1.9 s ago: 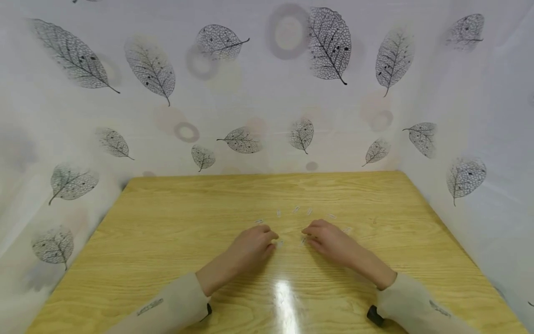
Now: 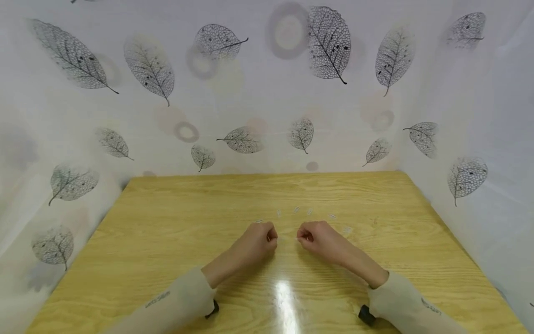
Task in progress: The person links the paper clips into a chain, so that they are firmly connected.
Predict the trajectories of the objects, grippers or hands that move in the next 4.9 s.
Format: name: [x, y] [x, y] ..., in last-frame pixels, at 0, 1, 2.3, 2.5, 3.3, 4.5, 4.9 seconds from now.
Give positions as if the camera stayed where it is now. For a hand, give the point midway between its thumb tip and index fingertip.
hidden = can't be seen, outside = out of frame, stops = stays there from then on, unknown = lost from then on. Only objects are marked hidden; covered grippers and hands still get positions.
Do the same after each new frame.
white paper clip: [278, 240] [283, 233] [284, 233] [284, 233] [289, 229] stops
white paper clip: [296, 239] [287, 233] [291, 230] stops
left hand: [275, 242] [282, 235] [281, 239] [281, 239] [288, 228] [289, 234] [285, 233]
right hand: [299, 242] [288, 236] [293, 230] [293, 231] [291, 228] [292, 230] [310, 225]

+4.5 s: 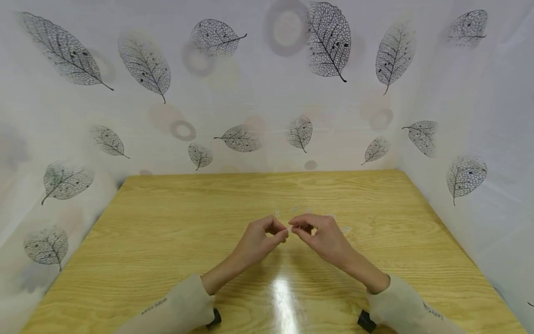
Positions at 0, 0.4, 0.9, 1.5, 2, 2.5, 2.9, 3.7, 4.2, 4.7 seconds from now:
right hand: [291, 230] [309, 224] [322, 236] [322, 245] stops

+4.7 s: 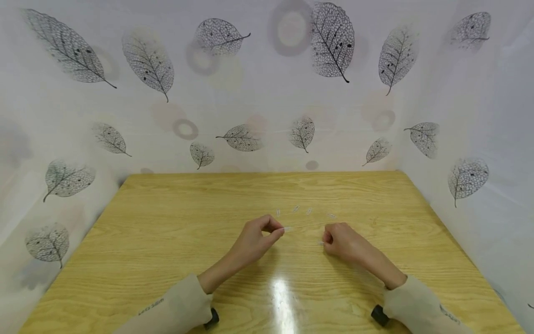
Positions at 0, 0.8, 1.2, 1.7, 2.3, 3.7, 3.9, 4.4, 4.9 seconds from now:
white paper clip: [322, 243] [318, 239] [317, 236] [317, 235] [315, 230] [293, 228] stops
right hand: [327, 246] [321, 242] [319, 239] [318, 235] [315, 226] [294, 229] stops

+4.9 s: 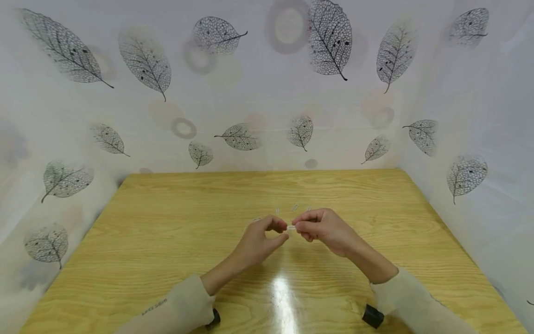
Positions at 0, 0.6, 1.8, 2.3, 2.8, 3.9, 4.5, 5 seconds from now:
white paper clip: hidden hidden [339, 237] [339, 237] [339, 237] [339, 236] [333, 236] [314, 230]
right hand: [295, 227] [294, 228] [322, 223] [345, 227] [340, 236] [338, 237] [334, 238] [318, 232]

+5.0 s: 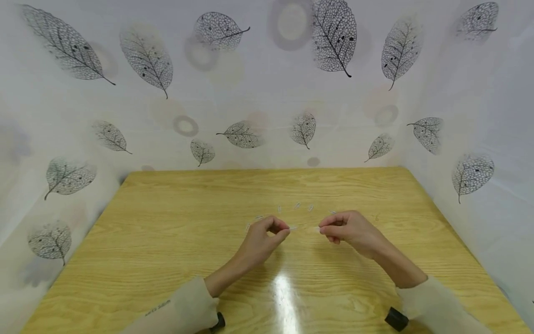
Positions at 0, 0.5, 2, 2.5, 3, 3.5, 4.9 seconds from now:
white paper clip: [317, 229] [301, 228] [297, 231] [297, 232] [298, 226] stops
right hand: [320, 231] [304, 231] [299, 232] [298, 232] [302, 229] [299, 225] [296, 225]

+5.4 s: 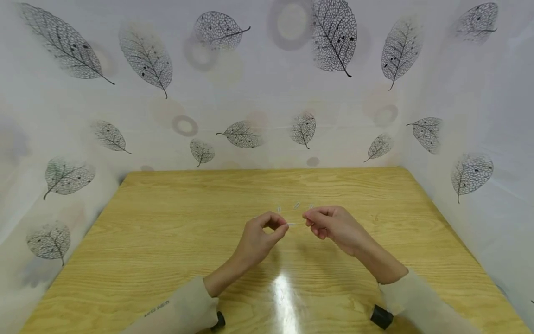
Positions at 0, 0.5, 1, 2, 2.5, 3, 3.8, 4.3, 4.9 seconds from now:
white paper clip: hidden hidden [349, 227] [348, 228] [340, 220] [328, 218] [305, 223] [295, 222] [296, 223]
right hand: [305, 219] [337, 210] [350, 219] [348, 227] [342, 224] [331, 222] [308, 223] [297, 223] [298, 223]

